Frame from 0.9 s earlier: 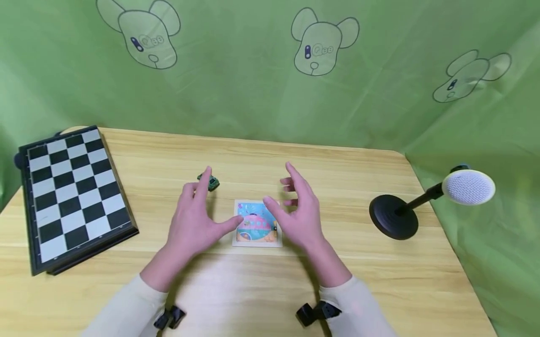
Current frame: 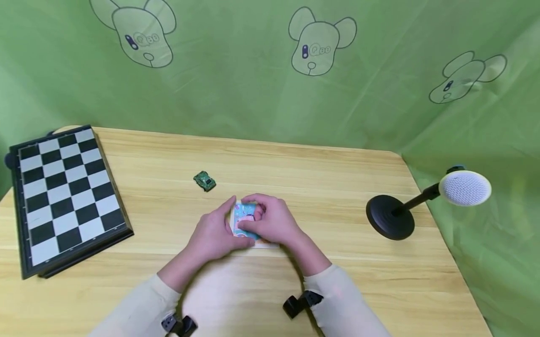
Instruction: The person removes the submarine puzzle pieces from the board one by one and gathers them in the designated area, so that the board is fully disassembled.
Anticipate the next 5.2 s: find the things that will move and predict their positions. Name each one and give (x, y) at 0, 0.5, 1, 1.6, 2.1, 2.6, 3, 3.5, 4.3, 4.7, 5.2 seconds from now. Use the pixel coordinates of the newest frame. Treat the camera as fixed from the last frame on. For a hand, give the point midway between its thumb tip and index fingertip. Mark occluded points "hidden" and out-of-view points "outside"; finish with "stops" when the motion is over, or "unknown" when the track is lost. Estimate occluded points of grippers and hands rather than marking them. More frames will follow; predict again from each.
blue corner puzzle piece with small pink and purple marks: (240, 210) (240, 210) (240, 210) (240, 210) (241, 209) (241, 212) (241, 212) (241, 213) (242, 215) (263, 216) (285, 214)
right hand: (254, 212) (254, 215) (253, 213) (254, 212) (256, 214) (256, 214) (256, 214) (258, 215) (261, 216) (281, 219) (303, 215)

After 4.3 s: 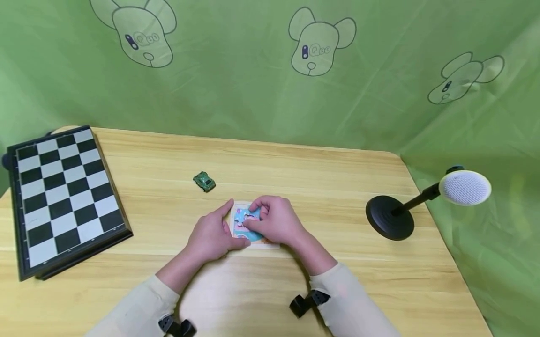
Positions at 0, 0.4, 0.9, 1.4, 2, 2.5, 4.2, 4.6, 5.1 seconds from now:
blue corner puzzle piece with small pink and purple marks: (242, 215) (263, 216) (285, 214) (292, 208) (294, 207) hidden (295, 207) stops
right hand: (261, 217) (281, 219) (303, 216) (311, 209) (312, 208) (288, 212) (259, 217) (260, 218) (265, 212)

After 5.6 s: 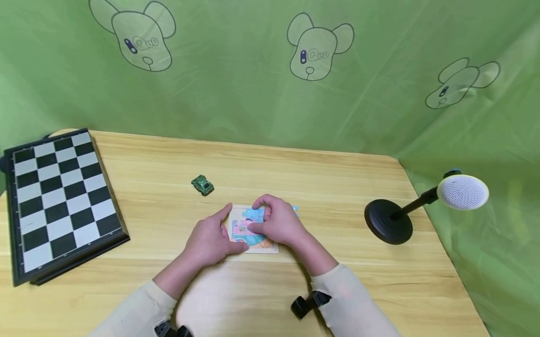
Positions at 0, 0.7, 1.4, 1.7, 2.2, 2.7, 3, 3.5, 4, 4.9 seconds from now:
light blue edge puzzle piece: (254, 214) (254, 214) (254, 215) (253, 216) (263, 218) (289, 221) (302, 219) (312, 213) stops
right hand: (265, 217) (265, 217) (265, 216) (265, 220) (273, 220) (300, 221) (312, 220) (322, 214) (322, 213) (283, 224)

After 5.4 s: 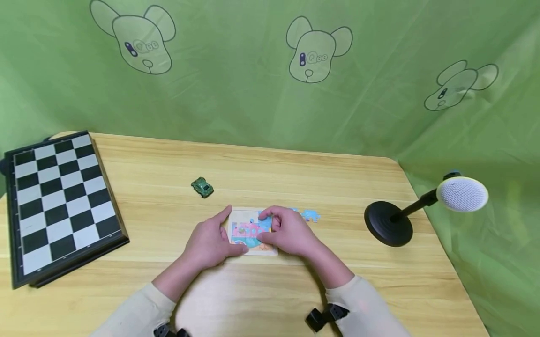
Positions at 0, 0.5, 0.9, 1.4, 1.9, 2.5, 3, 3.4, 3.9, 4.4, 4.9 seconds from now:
blue corner puzzle piece with a pink patch: (265, 220) (265, 220) (264, 220) (259, 220) (259, 223) (259, 226) (255, 228) (254, 229) (256, 229) (256, 231) (286, 232)
right hand: (272, 228) (272, 227) (272, 227) (272, 223) (274, 227) (275, 231) (271, 232) (270, 230) (272, 230) (271, 234) (301, 233)

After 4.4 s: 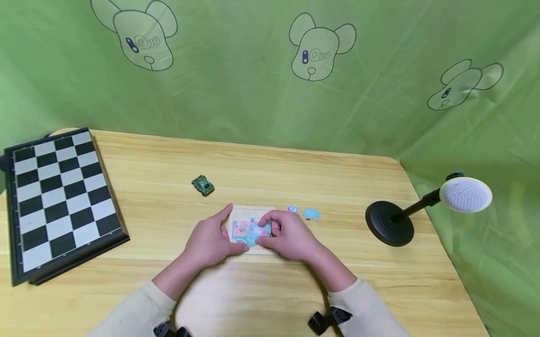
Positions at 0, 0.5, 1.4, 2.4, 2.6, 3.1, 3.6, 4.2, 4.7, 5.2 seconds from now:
blue corner puzzle piece with a pink patch: (257, 230) (287, 231) (331, 220) stops
right hand: (272, 233) (302, 232) (345, 220) (339, 216) (339, 215) (312, 211) (275, 217) (256, 227) stops

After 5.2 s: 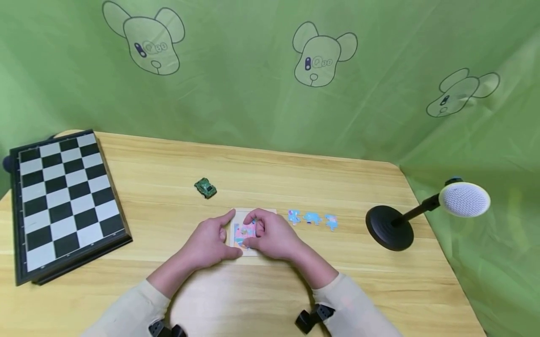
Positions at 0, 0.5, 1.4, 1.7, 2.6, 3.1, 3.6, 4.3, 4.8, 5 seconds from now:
pink submarine tail puzzle piece: (241, 230) (243, 230) (244, 233) (246, 234) (287, 233) (295, 234) (295, 234) hidden hidden hidden
right hand: (257, 233) (259, 233) (257, 235) (261, 235) (302, 235) (309, 235) (310, 235) (289, 233) (269, 229) (266, 230)

